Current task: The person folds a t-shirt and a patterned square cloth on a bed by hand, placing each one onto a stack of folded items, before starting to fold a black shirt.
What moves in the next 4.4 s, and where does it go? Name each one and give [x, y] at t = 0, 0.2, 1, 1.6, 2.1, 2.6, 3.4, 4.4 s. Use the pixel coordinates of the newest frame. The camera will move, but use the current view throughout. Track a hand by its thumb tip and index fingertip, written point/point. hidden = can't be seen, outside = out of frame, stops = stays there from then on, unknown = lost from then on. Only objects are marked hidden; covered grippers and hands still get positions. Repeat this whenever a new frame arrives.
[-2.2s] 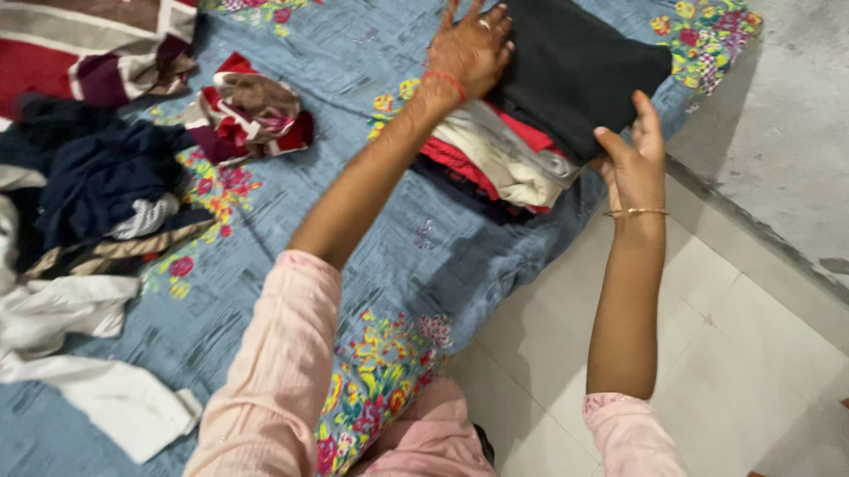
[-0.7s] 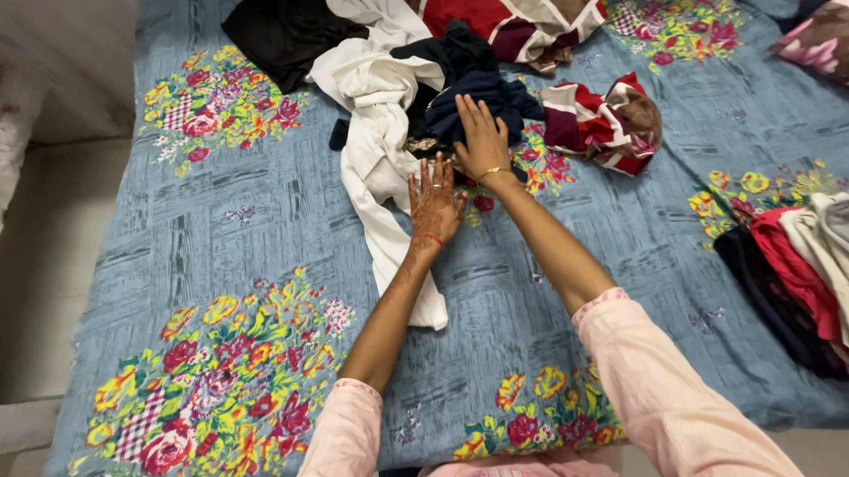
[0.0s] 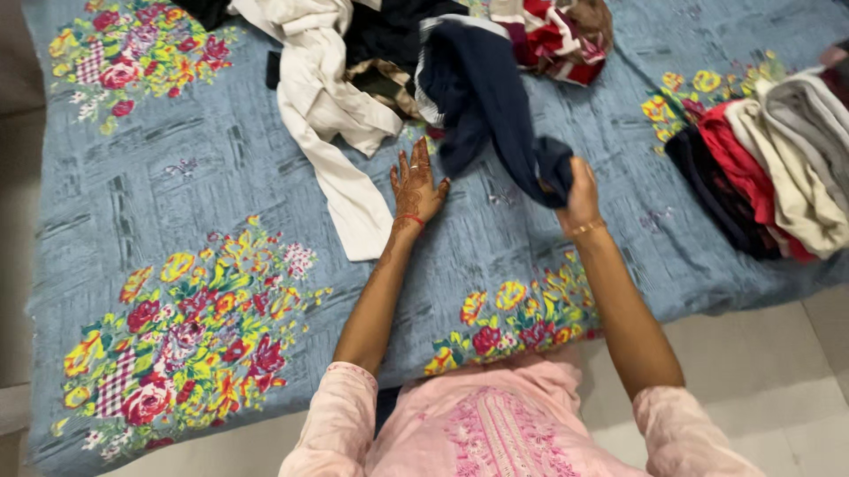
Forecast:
navy and yellow long-sleeve t-shirt with striped band: [488, 93] [539, 135] [565, 219] [550, 218] [518, 218] [490, 213] [408, 264] [386, 255]
white long-sleeve garment: [318, 86] [318, 86] [318, 86] [336, 90] [335, 111] stops
left hand: [448, 182]/[421, 138] [468, 196]/[443, 148] [559, 287]/[563, 269] [357, 232]/[351, 209] [366, 200]/[354, 187] [393, 202]/[389, 183] [352, 246]/[349, 219] [328, 187]/[303, 165]
right hand: [574, 157]/[554, 154] [614, 219]/[590, 217] [557, 281]/[550, 232] [511, 220]/[515, 201] [451, 274]/[444, 257] [534, 219]/[529, 179] [482, 251]/[488, 199] [448, 265]/[447, 253]

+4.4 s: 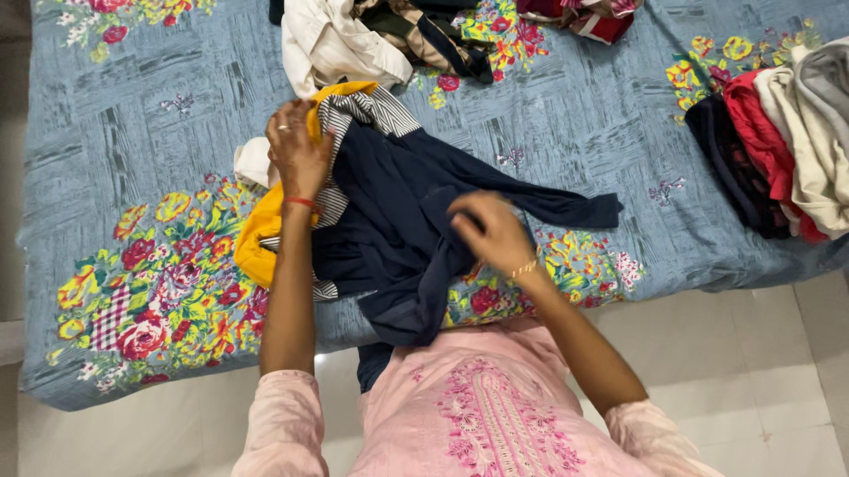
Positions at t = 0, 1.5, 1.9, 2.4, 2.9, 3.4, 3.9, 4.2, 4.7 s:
navy and yellow long-sleeve t-shirt with striped band: [391, 205] [405, 178] [457, 144] [457, 147] [458, 156] [455, 159] [451, 169] [450, 175] [446, 185]
left hand: [334, 132]/[308, 104] [527, 238]/[537, 227] [524, 237]/[519, 192] [398, 269]/[410, 249] [303, 282]/[319, 273] [420, 286]/[426, 279] [356, 227]/[324, 208] [265, 246]/[263, 225] [276, 189]/[264, 173]
right hand: [453, 224]/[453, 211] [571, 142]/[563, 143] [663, 100]/[682, 77] [559, 243]/[550, 227] [648, 202]/[633, 194] [578, 225]/[566, 207] [595, 260]/[581, 254] [609, 268]/[600, 263] [611, 184]/[610, 188]

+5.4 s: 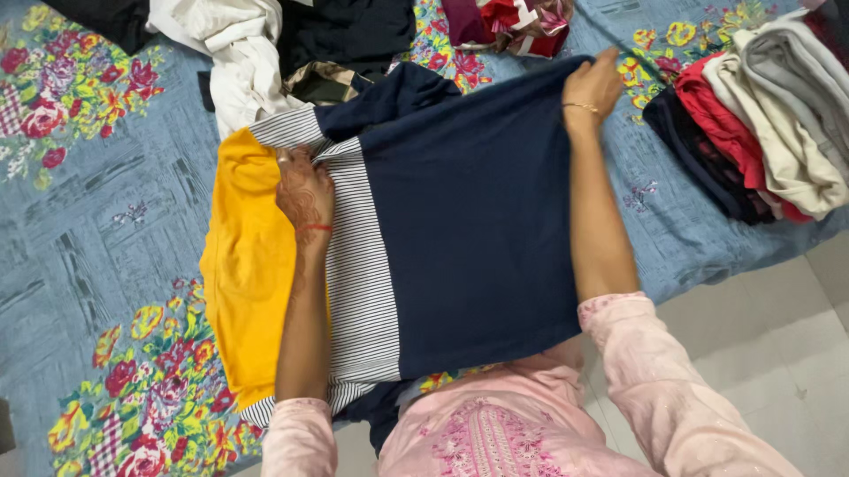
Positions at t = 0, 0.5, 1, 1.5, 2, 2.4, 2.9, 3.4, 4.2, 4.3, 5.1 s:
navy and yellow long-sleeve t-shirt with striped band: [418, 245] [416, 245] [413, 252] [415, 256] [419, 248] [415, 251] [417, 251] [414, 242] [415, 231] [410, 229] [413, 254]
left hand: [319, 167]/[310, 152] [339, 157]/[332, 170] [333, 145]/[339, 154] [373, 182]/[369, 168] [338, 160]/[339, 137] [343, 225]/[348, 208] [363, 209]/[349, 194] [389, 158]/[385, 153] [424, 240]/[413, 204] [429, 270]/[416, 232] [448, 355]/[438, 324]
right hand: [586, 61]/[600, 57] [545, 85]/[554, 79] [579, 86]/[582, 67] [587, 98]/[592, 76] [591, 116]/[594, 99] [593, 176]/[590, 165] [583, 170]/[588, 166] [585, 120]/[590, 105] [558, 185]/[576, 147] [577, 210]/[591, 172] [654, 269]/[643, 259]

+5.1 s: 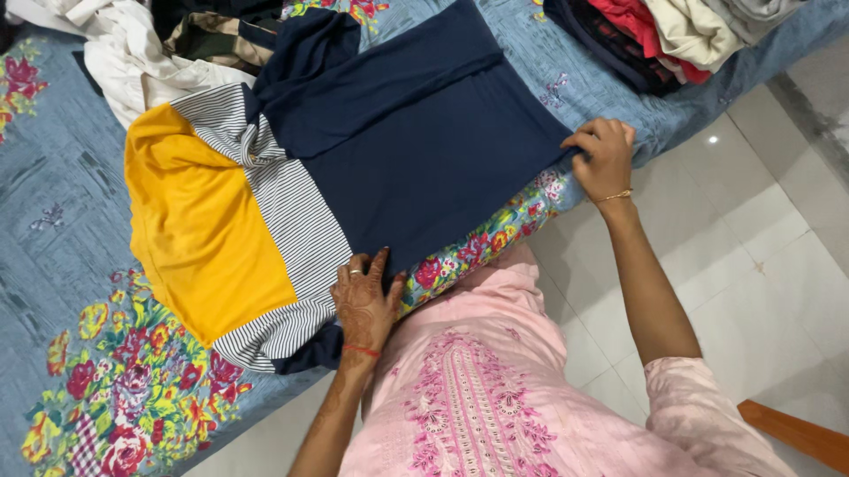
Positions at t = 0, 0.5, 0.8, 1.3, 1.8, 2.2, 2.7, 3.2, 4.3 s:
navy and yellow long-sleeve t-shirt with striped band: [345, 186] [347, 187] [334, 173] [316, 157] [303, 168] [297, 176] [292, 180] [315, 166] [323, 160]
left hand: [400, 277]/[384, 250] [397, 259]/[387, 246] [332, 275]/[327, 257] [269, 219]/[252, 206] [214, 334]/[168, 317] [213, 305]/[190, 300] [229, 272]/[221, 264] [237, 236]/[210, 220] [192, 261]/[199, 260]
right hand: [580, 156]/[567, 147] [577, 138]/[567, 132] [549, 89]/[543, 84] [495, 76]/[496, 52] [388, 292]/[351, 274] [311, 206]/[300, 206] [212, 71]/[188, 58] unknown

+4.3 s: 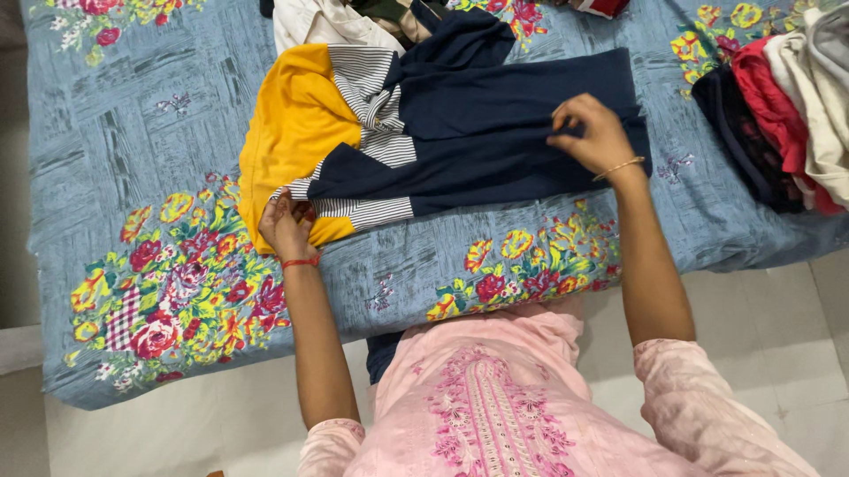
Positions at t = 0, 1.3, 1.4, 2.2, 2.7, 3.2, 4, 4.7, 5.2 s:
navy and yellow long-sleeve t-shirt with striped band: [438, 143] [438, 140] [438, 137] [445, 144] [441, 150] [430, 160] [437, 147] [422, 151] [439, 147]
left hand: [283, 191]/[288, 193] [302, 210]/[259, 198] [303, 210]/[260, 196] [367, 155]/[354, 126] [368, 155]/[354, 127] [300, 113]/[308, 101] [246, 101]/[231, 94] [327, 239]/[320, 225] [324, 139]/[316, 139]
right hand: [555, 142]/[563, 129] [549, 140]/[562, 113] [554, 144]/[565, 119] [441, 33]/[441, 28] [429, 41]/[431, 30] [339, 111]/[337, 96] [399, 262]/[370, 236] [450, 182]/[446, 172] [551, 116]/[550, 101]

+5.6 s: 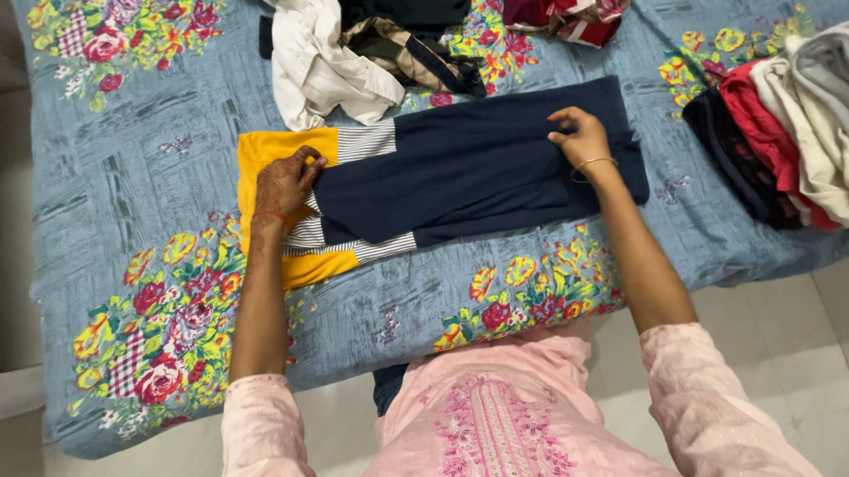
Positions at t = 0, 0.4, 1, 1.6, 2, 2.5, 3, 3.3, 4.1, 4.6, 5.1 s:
navy and yellow long-sleeve t-shirt with striped band: [438, 175] [442, 170] [431, 182] [395, 189] [373, 188] [369, 184] [379, 183] [374, 185] [373, 186] [373, 190] [379, 192]
left hand: [324, 161]/[316, 158] [293, 148]/[283, 143] [519, 163]/[512, 134] [473, 154]/[491, 131] [428, 164]/[443, 150] [373, 154]/[405, 147] [393, 122]/[394, 108] [373, 114]/[363, 99] [404, 212]/[386, 189] [477, 140]/[448, 128] [495, 102]/[492, 92]
right hand: [548, 138]/[552, 119] [628, 164]/[644, 152] [620, 172]/[622, 166] [505, 166]/[508, 133] [453, 189]/[455, 176] [482, 198]/[490, 168] [491, 197]/[497, 165] [491, 196]/[505, 163] [495, 201]/[513, 181] [491, 205]/[510, 200] [510, 212]/[518, 206]

